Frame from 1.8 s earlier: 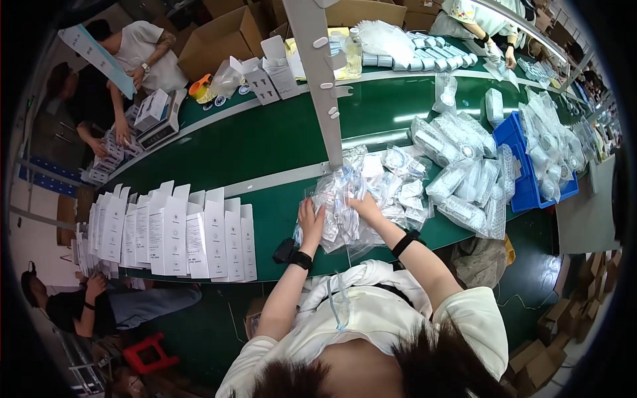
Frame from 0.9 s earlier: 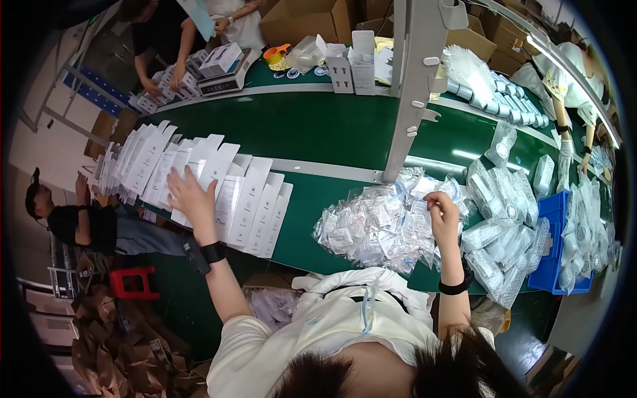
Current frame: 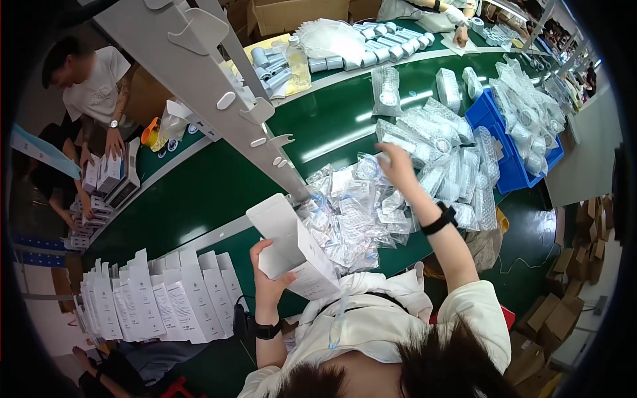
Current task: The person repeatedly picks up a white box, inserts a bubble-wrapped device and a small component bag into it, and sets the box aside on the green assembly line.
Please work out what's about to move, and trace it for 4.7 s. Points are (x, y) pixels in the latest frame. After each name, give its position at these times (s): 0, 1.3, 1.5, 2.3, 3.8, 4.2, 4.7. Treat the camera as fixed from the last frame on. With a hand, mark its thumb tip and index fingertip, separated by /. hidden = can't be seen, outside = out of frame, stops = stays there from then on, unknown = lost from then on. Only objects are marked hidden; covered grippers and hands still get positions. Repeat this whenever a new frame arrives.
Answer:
white product box: (297, 254) (258, 242) (228, 233) (210, 235) (164, 194) stops
white product box: hidden hidden hidden hidden (201, 286) (279, 250) (266, 247)
bubble-wrapped device: (403, 144) (269, 245) (229, 236) hidden (184, 152) (184, 152) hidden
bubble-wrapped device: (386, 92) (386, 92) (386, 92) (386, 92) hidden hidden (338, 185)
small component bag: hidden hidden (374, 160) (229, 243) hidden hidden hidden
left hand: (303, 276)/(269, 238) (285, 250)/(245, 251) (254, 240)/(221, 242) (225, 228)/(223, 232) (212, 283)/(195, 268) (272, 227)/(245, 215) (270, 243)/(249, 220)
right hand: (375, 168)/(373, 155) (340, 200)/(336, 186) (377, 154)/(377, 143) (241, 244)/(230, 243) (359, 109)/(364, 103) (344, 107)/(343, 107) (341, 170)/(324, 162)

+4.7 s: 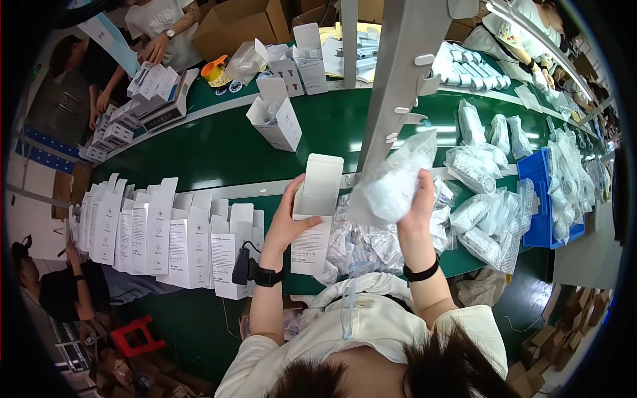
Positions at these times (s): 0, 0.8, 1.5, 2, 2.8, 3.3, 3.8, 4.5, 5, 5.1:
white product box: (314, 219) (288, 198) (284, 209) (271, 209) (309, 91) (242, 126) stops
white product box: hidden hidden hidden hidden (284, 224) (283, 213) (308, 187) (279, 197) (273, 209) (273, 211)
bubble-wrapped device: (395, 182) (285, 194) (288, 202) hidden hidden hidden hidden hidden hidden hidden
bubble-wrapped device: (471, 123) (471, 123) (471, 123) (471, 123) (471, 123) (465, 130) (458, 137) (280, 195) (278, 210) (276, 209)
small component bag: hidden (407, 180) (387, 181) (281, 206) (304, 100) (286, 107) hidden hidden hidden hidden
left hand: (322, 216)/(306, 187) (299, 212)/(263, 203) (276, 206)/(272, 205) (269, 208)/(260, 199) (282, 222)/(266, 196) (289, 241)/(273, 200) (321, 219)/(292, 187) (297, 214)/(259, 205) (278, 221)/(269, 216) (274, 217)/(267, 215)
right hand: (417, 168)/(403, 156) (414, 177)/(417, 159) (403, 187)/(403, 172) (303, 220)/(282, 221) (298, 120)/(327, 89) (430, 114)/(436, 96) (477, 131)/(486, 120) (382, 162)/(381, 161) (386, 177)/(383, 169) (396, 178)/(393, 170)

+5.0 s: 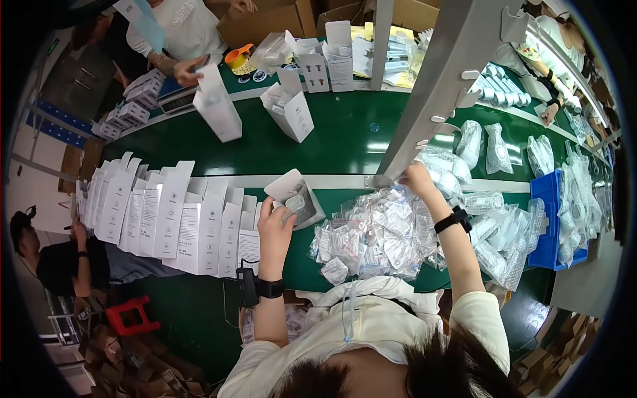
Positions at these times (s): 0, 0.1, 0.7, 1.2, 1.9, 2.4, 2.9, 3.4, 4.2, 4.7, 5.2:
white product box: (297, 202) (295, 205) (281, 213) (283, 206) (327, 92) (323, 101) (323, 101) (323, 101) (323, 101) hidden hidden
white product box: hidden hidden hidden hidden (304, 219) (303, 224) (319, 222) (332, 202) (368, 202) (361, 226) (310, 203)
bubble-wrapped device: (469, 143) (469, 143) (469, 143) (469, 143) (469, 143) (469, 143) (469, 143) (454, 130) (497, 200) (397, 217) (314, 204)
small component bag: (401, 186) (406, 188) (290, 207) (293, 201) (323, 96) (312, 98) hidden hidden hidden hidden hidden
left hand: (295, 215)/(286, 209) (292, 210)/(284, 208) (286, 199)/(281, 198) (278, 210)/(267, 196) (300, 221)/(286, 201) (288, 212)/(276, 202) (298, 209)/(282, 199) (292, 200)/(276, 180) (352, 226)/(334, 196) (350, 231)/(329, 217) (315, 215)/(290, 197)
right hand: (404, 182)/(402, 174) (415, 184)/(413, 176) (305, 213)/(299, 210) (309, 241)/(310, 226) (314, 121)/(345, 88) (405, 177)/(406, 165) (424, 180)/(430, 162) (425, 141)/(429, 128) (476, 167)/(489, 149) (360, 198)/(365, 176) (410, 163)/(407, 158)

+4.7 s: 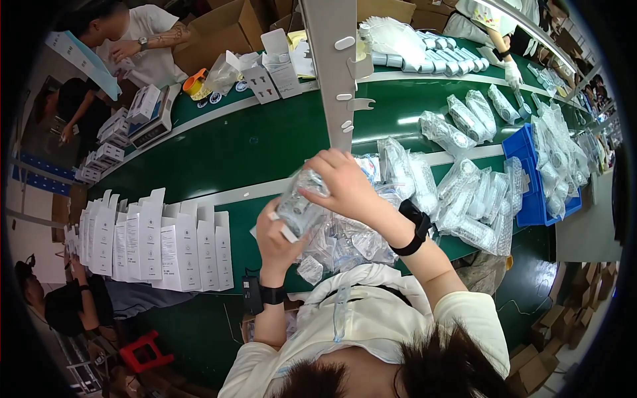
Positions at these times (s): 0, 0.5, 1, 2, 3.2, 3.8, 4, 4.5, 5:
white product box: (297, 217) (266, 207) (267, 203) (269, 200) (217, 137) stops
white product box: hidden hidden hidden hidden (275, 223) (262, 209) (294, 193) (275, 188) (272, 190)
bubble-wrapped device: (304, 199) (258, 205) (249, 200) hidden hidden hidden hidden hidden hidden
bubble-wrapped device: (445, 134) (445, 134) (445, 134) (445, 134) (445, 134) (402, 120) (413, 142) (308, 168) (262, 153)
small component bag: hidden (364, 170) (378, 151) (267, 203) hidden hidden hidden hidden hidden
left hand: (311, 227)/(283, 216) (279, 219)/(251, 206) (262, 212)/(256, 211) (261, 204)/(257, 205) (274, 223)/(248, 204) (266, 215)/(239, 189) (306, 223)/(278, 188) (307, 218)/(272, 203) (290, 214)/(254, 202)
right hand: (307, 193)/(306, 170) (361, 149)/(358, 145) (383, 156)/(381, 149) (270, 215)/(276, 208) (308, 194)/(309, 180) (405, 129)/(410, 99) (423, 127)/(438, 100) (318, 182)/(326, 152) (342, 169)/(342, 155)

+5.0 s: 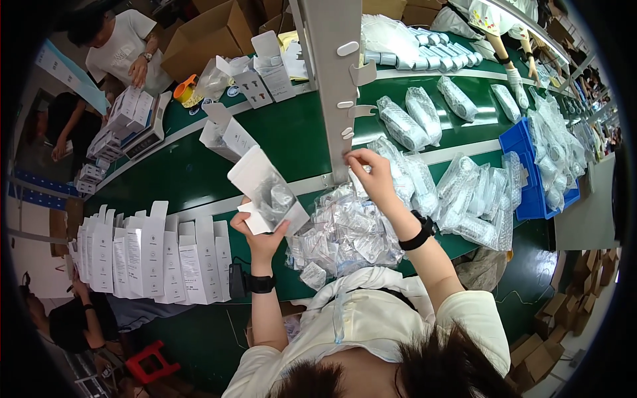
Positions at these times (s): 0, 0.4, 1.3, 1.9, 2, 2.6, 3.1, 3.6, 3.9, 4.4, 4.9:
white product box: (271, 199) (260, 204) (259, 202) (257, 195) (257, 198) (255, 197) (259, 170) (203, 157) stops
white product box: hidden hidden hidden (201, 263) (202, 263) (202, 261) (208, 232) (261, 241) (258, 243) (277, 238) (270, 233)
bubble-wrapped device: (274, 197) (248, 207) hidden hidden hidden hidden hidden hidden hidden hidden hidden
bubble-wrapped device: (457, 99) (457, 99) (457, 99) (457, 99) (457, 99) (457, 99) (457, 99) (457, 99) (457, 99) (457, 99) (410, 85)
pair of bubble-wrapped devices: (412, 119) (412, 119) (412, 119) (412, 119) (412, 119) (412, 119) (412, 119) (412, 119) (412, 119) (383, 116) (429, 162)
small component bag: hidden (357, 183) (260, 208) (264, 203) (263, 206) (261, 206) (261, 172) (246, 141) hidden hidden hidden
left hand: (290, 222)/(253, 213) (265, 217)/(246, 209) (251, 207)/(248, 207) (217, 265)/(191, 242) (219, 266)/(192, 242) (217, 261)/(198, 240) (230, 238)/(198, 229) (248, 229)/(237, 222) (253, 233)/(240, 222) (271, 230)/(255, 216) (274, 235)/(243, 209)
right hand: (342, 175)/(341, 160) (368, 185)/(362, 170) (275, 231)/(259, 217) (275, 219)/(264, 174) (275, 219)/(263, 186) (269, 210)/(263, 201) (262, 194)/(278, 143) (287, 201)/(287, 184) (356, 176)/(356, 178) (350, 142)/(351, 118) (399, 114)/(402, 93)

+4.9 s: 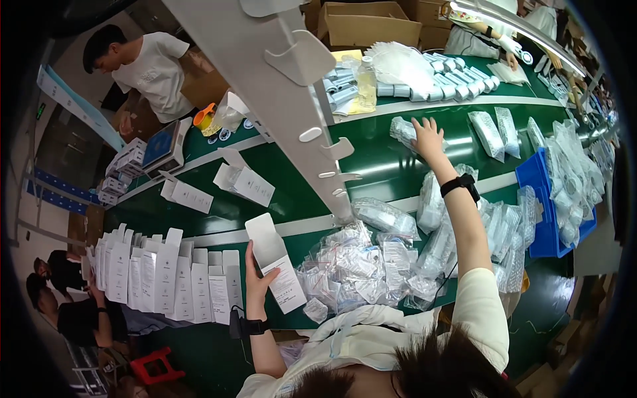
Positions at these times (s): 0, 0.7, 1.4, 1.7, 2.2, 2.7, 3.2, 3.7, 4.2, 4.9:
white product box: (276, 269) (268, 264) (278, 296) (244, 265) (235, 274) (233, 277) (221, 281) (237, 220) (247, 185) (247, 185)
white product box: hidden hidden hidden hidden hidden hidden hidden (160, 278) (278, 281) (297, 254)
bubble-wrapped device: (408, 134) (422, 177) (194, 379) (222, 289) (204, 295) hidden hidden hidden hidden hidden
bubble-wrapped device: (383, 216) (383, 216) (383, 216) (383, 216) (383, 216) (383, 216) (383, 216) (383, 216) (383, 216) (415, 199)
small component bag: hidden hidden hidden hidden (341, 257) (209, 297) (213, 288) (237, 222) (238, 183) (238, 183)
left hand: (279, 271)/(252, 244) (300, 263)/(265, 248) (315, 269)/(281, 269) (279, 260)/(242, 255) (263, 267)/(256, 265) (252, 262)/(249, 263) (250, 270)/(244, 267) (173, 288)/(148, 265) (279, 280)/(253, 266) (307, 281)/(281, 254)
right hand: (411, 149)/(415, 127) (443, 152)/(455, 122) (293, 244)/(300, 218) (339, 249)/(334, 234) (368, 258)/(364, 251) (285, 261)/(266, 257) (278, 276)/(262, 255) (260, 239)/(263, 199) (298, 246)/(302, 229) (420, 184)/(440, 164)

